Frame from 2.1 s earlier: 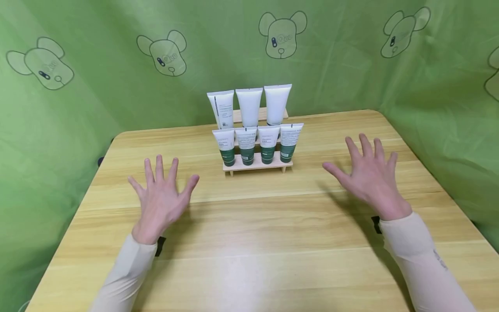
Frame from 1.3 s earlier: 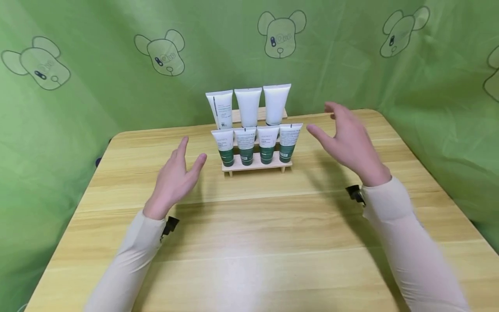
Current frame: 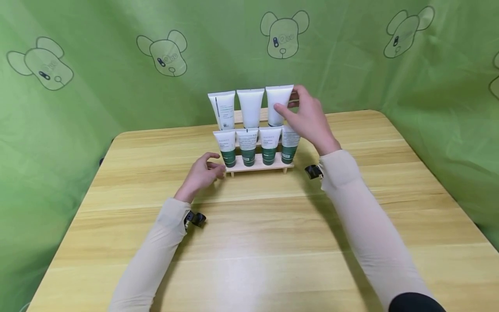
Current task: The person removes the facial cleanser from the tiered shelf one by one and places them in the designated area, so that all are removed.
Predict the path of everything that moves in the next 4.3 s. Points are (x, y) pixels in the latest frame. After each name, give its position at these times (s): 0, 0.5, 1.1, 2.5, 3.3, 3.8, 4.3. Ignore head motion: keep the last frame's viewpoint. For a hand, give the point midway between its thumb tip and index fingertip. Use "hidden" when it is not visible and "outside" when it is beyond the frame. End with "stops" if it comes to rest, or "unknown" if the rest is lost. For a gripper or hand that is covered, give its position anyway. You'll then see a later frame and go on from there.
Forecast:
white cleanser tube with green cap: (277, 111) (277, 112) (280, 112) (311, 112) (318, 127) (314, 137) (308, 143)
right hand: (292, 99) (291, 101) (295, 100) (330, 99) (337, 114) (332, 122) (326, 128)

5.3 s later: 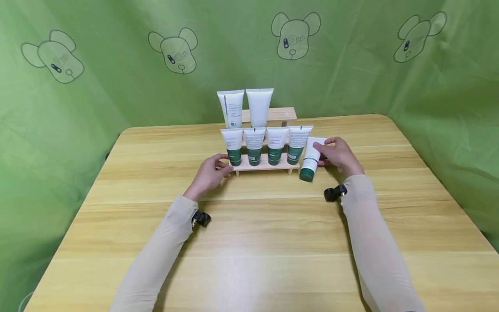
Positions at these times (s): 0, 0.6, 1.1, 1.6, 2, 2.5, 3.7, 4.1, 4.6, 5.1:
white cleanser tube with green cap: (259, 114) (259, 114) (259, 114) (259, 114) (259, 114) (259, 114) (258, 114) (258, 114) (269, 113) (285, 113)
right hand: (330, 143) (324, 149) (321, 147) (331, 130) (333, 108) (311, 101) (276, 102) (275, 105) (287, 103) (303, 102)

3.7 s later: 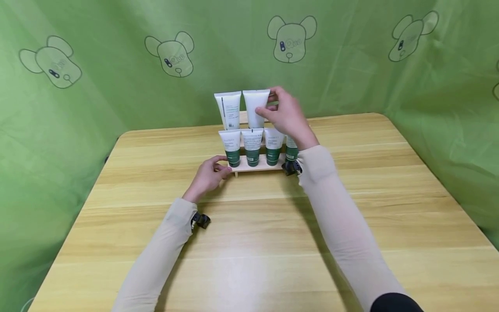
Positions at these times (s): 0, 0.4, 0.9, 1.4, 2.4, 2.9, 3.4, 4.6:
white cleanser tube with green cap: (256, 115) (256, 115) (266, 114) (282, 113) (320, 117) (328, 121) (333, 129) (326, 147)
right hand: (273, 103) (272, 105) (283, 103) (300, 103) (341, 104) (350, 107) (355, 114) (347, 132)

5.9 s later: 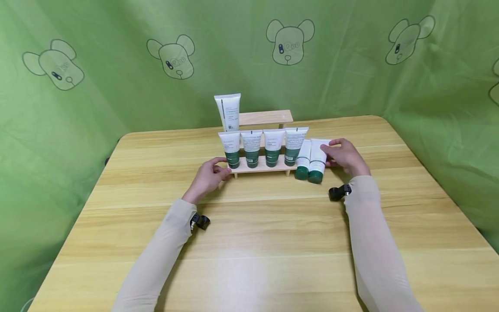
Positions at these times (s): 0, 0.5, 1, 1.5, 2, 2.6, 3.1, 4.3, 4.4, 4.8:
right hand: (336, 145) (334, 147) (332, 148) (333, 143) (337, 121) (309, 109) (281, 108) (244, 109) stops

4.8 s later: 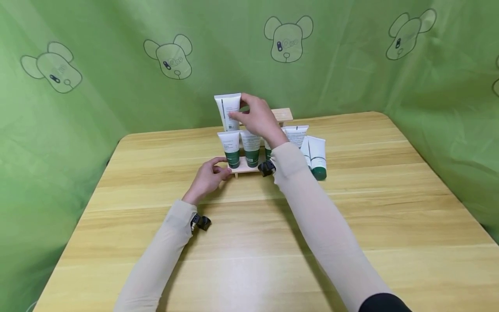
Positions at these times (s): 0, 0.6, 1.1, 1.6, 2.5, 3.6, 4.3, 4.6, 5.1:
white cleanser tube with green stripe and cap: (230, 119) (248, 113) (277, 110) (308, 105) (341, 120) (343, 138) (340, 150) (336, 155) (334, 159)
right hand: (243, 110) (262, 103) (292, 97) (324, 91) (360, 107) (358, 124) (355, 135) (351, 141) (350, 146)

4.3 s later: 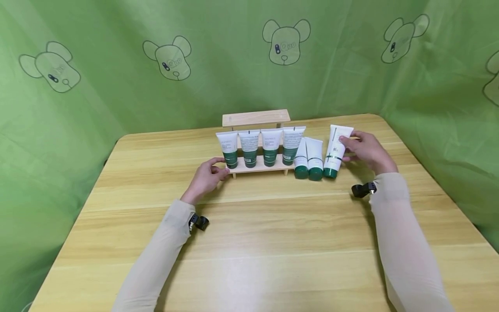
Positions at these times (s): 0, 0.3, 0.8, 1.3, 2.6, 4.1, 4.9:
white cleanser tube with green stripe and cap: (336, 151) (332, 155) (330, 160) (328, 159) (330, 164) stops
short half-green, half-white cleanser tube: (291, 146) (291, 146) (291, 146) (291, 146) (291, 146) (291, 146) (299, 140)
right hand: (352, 137) (348, 142) (347, 147) (345, 147) (351, 127) (308, 137) (317, 130)

